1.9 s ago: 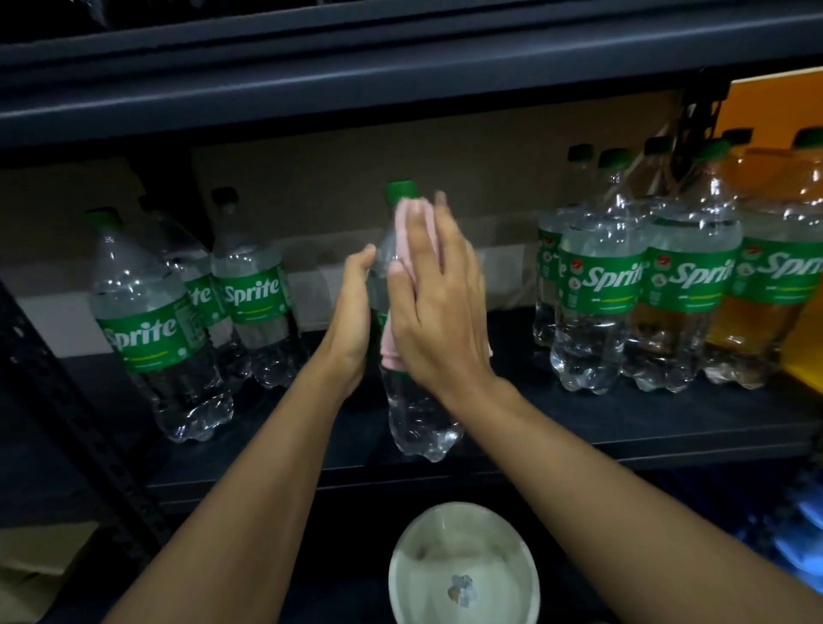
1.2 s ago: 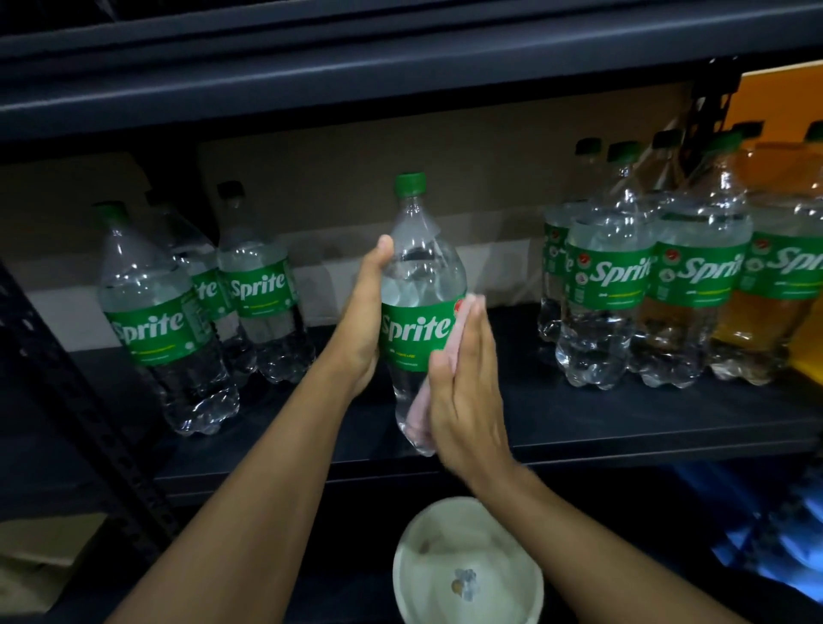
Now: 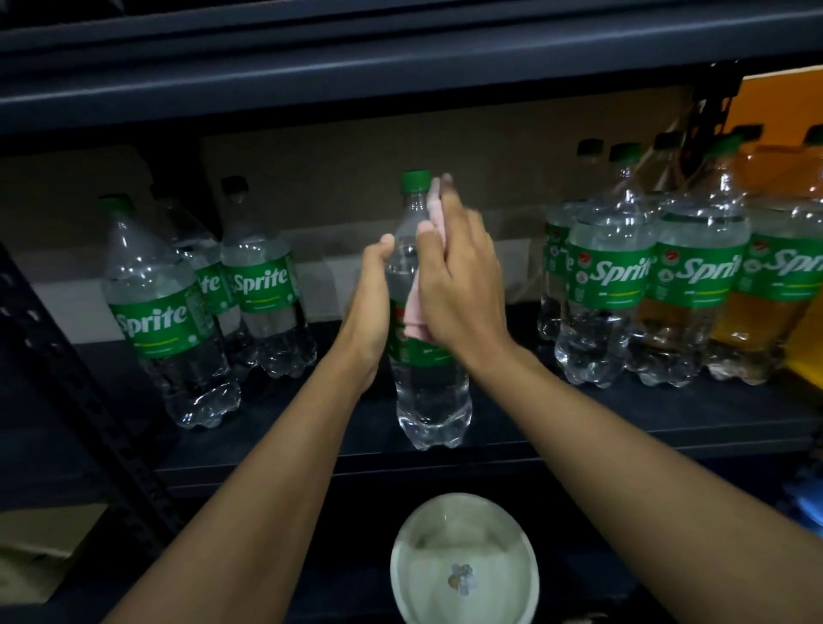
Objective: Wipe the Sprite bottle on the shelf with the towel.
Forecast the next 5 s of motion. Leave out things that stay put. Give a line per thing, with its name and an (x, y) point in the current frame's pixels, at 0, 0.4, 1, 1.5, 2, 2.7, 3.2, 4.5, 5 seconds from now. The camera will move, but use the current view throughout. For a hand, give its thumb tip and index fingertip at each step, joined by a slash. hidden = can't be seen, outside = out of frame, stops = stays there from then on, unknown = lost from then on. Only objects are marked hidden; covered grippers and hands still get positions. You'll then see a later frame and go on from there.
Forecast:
pink towel: (423, 273) (438, 395) (442, 279) (487, 404) (572, 371) (567, 412) (551, 420) (521, 428) (521, 428)
Sprite bottle: (422, 322) (426, 321) (418, 315) (401, 325) (440, 316) (438, 326) (421, 296) (497, 261) (506, 259)
left hand: (390, 236)/(427, 248) (413, 240)/(406, 267) (430, 312)/(415, 316) (392, 285)/(435, 321) (424, 265)/(497, 312) (477, 297)/(458, 341) (463, 304)/(407, 315) (499, 321)/(476, 318) (506, 318)/(487, 315)
right hand: (432, 221)/(447, 173) (429, 394)/(473, 342) (449, 252)/(451, 206) (490, 376)/(480, 330) (569, 337)/(524, 301) (578, 366)/(547, 357) (479, 415)/(500, 391) (508, 333)/(519, 328) (509, 338)/(527, 328)

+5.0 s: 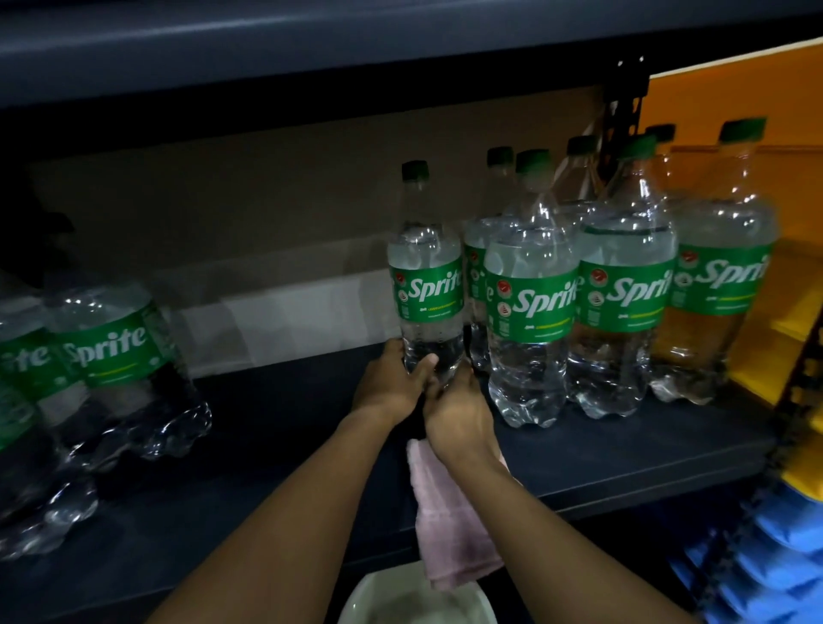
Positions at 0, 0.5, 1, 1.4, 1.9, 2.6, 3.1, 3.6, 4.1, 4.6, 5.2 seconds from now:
pink towel: (450, 517) (450, 517) (450, 517) (450, 517) (450, 517) (454, 545) (417, 511) (215, 311) (200, 287) (314, 398) (258, 339)
Sprite bottle: (116, 345) (116, 345) (116, 345) (115, 345) (183, 366) (283, 393) (289, 390) (291, 391) (312, 397) (324, 390) (318, 393)
left hand: (433, 354)/(414, 351) (412, 357)/(391, 348) (159, 448)/(146, 443) (133, 439)/(123, 420) (210, 451)/(169, 446) (330, 485)/(284, 445) (336, 486)/(279, 409) (352, 483)/(312, 417) (213, 347)/(284, 354) (251, 275)/(332, 296) (251, 270)/(329, 278)
right hand: (438, 377)/(460, 362) (424, 393)/(446, 375) (209, 434)/(214, 429) (162, 426)/(156, 404) (206, 457)/(231, 422) (386, 469)/(420, 440) (424, 421)/(410, 418) (275, 321)/(280, 244) (209, 200)/(231, 205) (322, 423)/(365, 352) (291, 280)/(312, 203)

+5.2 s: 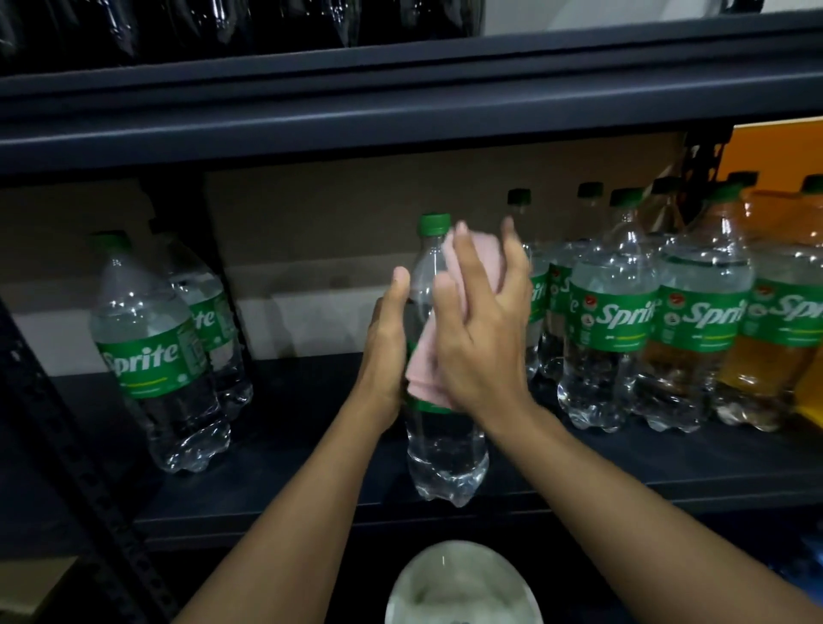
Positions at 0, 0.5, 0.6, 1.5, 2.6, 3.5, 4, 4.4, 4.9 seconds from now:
pink towel: (450, 309) (445, 442) (445, 458) (439, 450) (445, 398) (450, 416) (439, 341) (444, 443) (431, 322)
left hand: (409, 266)/(448, 279) (443, 280)/(428, 307) (438, 278)/(415, 309) (429, 280)/(413, 304) (416, 269)/(440, 293) (418, 278)/(438, 305) (425, 287)/(432, 315) (414, 283)/(429, 306) (422, 284)/(424, 309)
right hand: (447, 275)/(462, 220) (464, 414)/(496, 368) (473, 424)/(492, 378) (456, 422)/(492, 372) (453, 367)/(489, 316) (456, 386)/(493, 331) (436, 327)/(472, 277) (452, 413)/(487, 360) (444, 295)/(459, 251)

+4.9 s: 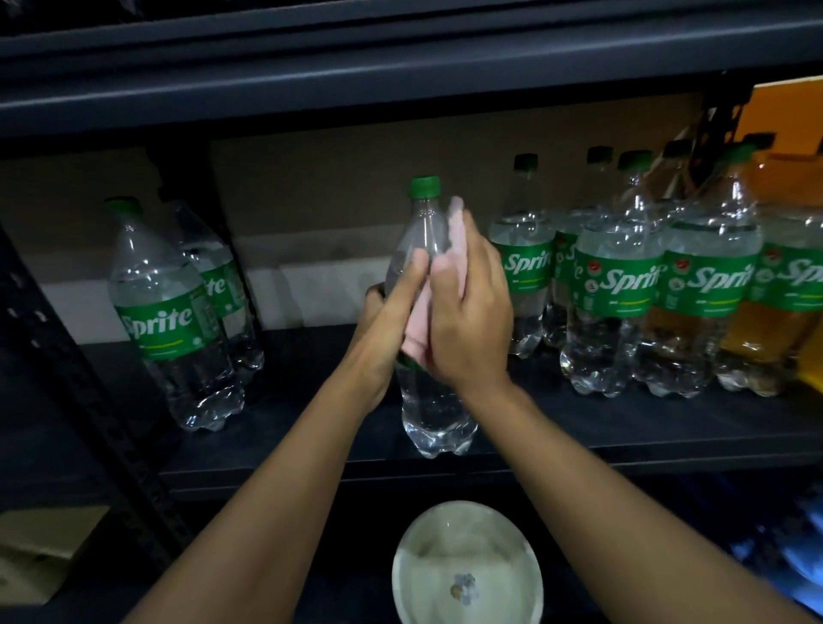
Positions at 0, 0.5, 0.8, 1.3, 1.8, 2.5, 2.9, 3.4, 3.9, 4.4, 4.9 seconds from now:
pink towel: (435, 283) (443, 377) (437, 274) (459, 402) (487, 402) (532, 392) (575, 425) (581, 428) (639, 440) stops
Sprite bottle: (428, 328) (434, 326) (431, 328) (433, 321) (419, 329) (441, 331) (440, 326) (444, 313) (461, 314) (465, 309) (515, 288)
left hand: (425, 246)/(428, 275) (411, 247)/(425, 276) (374, 267)/(437, 279) (476, 364)/(416, 320) (420, 292)/(470, 332) (470, 293)/(476, 328) (474, 317)/(420, 338) (484, 320)/(425, 319) (509, 352)/(424, 305) (466, 407)/(444, 384) (512, 377)/(485, 365)
right hand: (447, 257)/(463, 215) (448, 359)/(486, 307) (445, 212)/(441, 184) (486, 348)/(475, 316) (496, 393)/(498, 337) (558, 353)/(540, 347) (605, 382)/(582, 380) (576, 420)/(560, 402) (523, 403)/(530, 372) (491, 395)/(498, 373) (523, 376)/(542, 363)

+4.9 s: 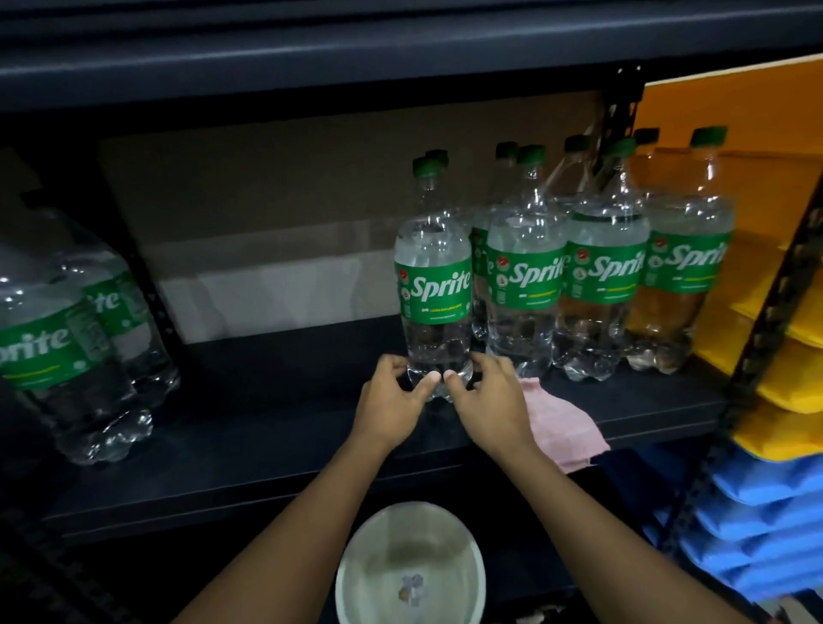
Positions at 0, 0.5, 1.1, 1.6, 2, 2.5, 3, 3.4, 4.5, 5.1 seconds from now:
pink towel: (559, 425) (559, 425) (479, 424) (448, 430) (448, 430) (448, 430) (448, 430) (448, 430) (316, 335) (247, 234)
Sprite bottle: (433, 286) (449, 281) stops
Sprite bottle: (45, 341) (45, 341) (45, 341) (45, 341) (41, 345) (75, 344) (215, 334) (294, 326) (289, 333) (305, 331)
left hand: (436, 374)/(412, 365) (449, 369)/(424, 359) (391, 380)/(374, 376) (219, 415)/(214, 417) (67, 426)/outside (85, 419)/(42, 417) (232, 414)/(202, 407) (311, 413)/(282, 382) (245, 271)/(301, 287) (243, 281)/(300, 285)
right hand: (447, 373)/(467, 358) (456, 374)/(474, 363) (419, 427)/(414, 410) (266, 396)/(287, 379) (90, 421)/(116, 393) (95, 418)/(134, 379) (234, 411)/(260, 374) (315, 405)/(318, 374) (299, 311)/(311, 262) (229, 185)/(241, 163)

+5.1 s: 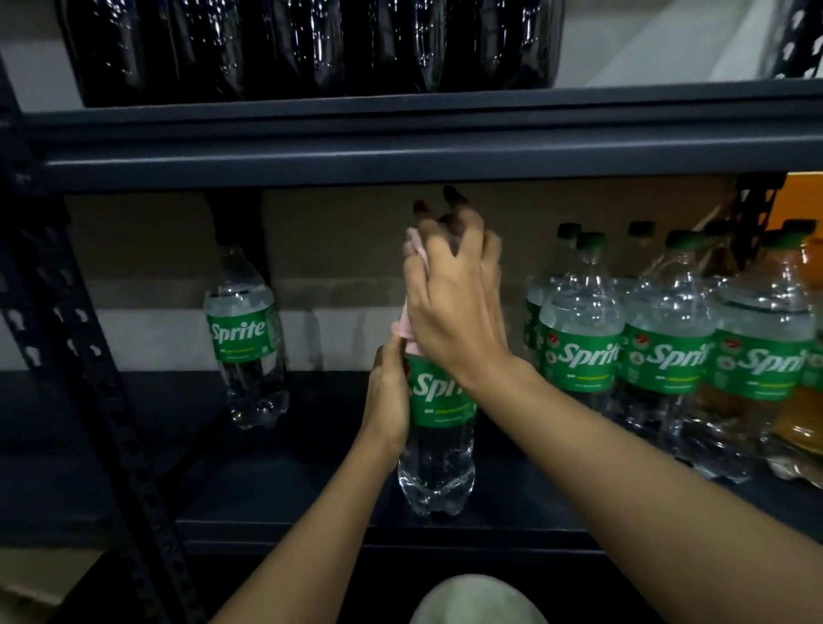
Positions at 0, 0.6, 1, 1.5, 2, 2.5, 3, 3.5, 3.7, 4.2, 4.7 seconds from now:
pink towel: (411, 289) (434, 290) (425, 290) (449, 302) (467, 403) (455, 371) (453, 376) (454, 387) (446, 473) (434, 332) (448, 473)
Sprite bottle: (437, 383) (451, 387) (453, 390) (449, 396) (447, 390) (438, 391) stops
left hand: (393, 329)/(436, 338) (414, 318)/(443, 334) (414, 333)/(458, 338) (415, 331)/(458, 324) (415, 320)/(460, 341) (417, 322)/(457, 335) (403, 324)/(456, 339) (435, 319)/(461, 339) (427, 323)/(454, 336) (404, 317)/(454, 334) (408, 324)/(456, 341)
right hand: (414, 248)/(418, 229) (446, 212)/(428, 238) (430, 258)/(412, 244) (435, 332)/(444, 272) (433, 420)/(479, 363) (447, 373)/(480, 323) (471, 341)/(487, 296) (446, 392)/(489, 344) (435, 467)/(487, 417) (439, 293)/(452, 245) (443, 451)/(493, 400)

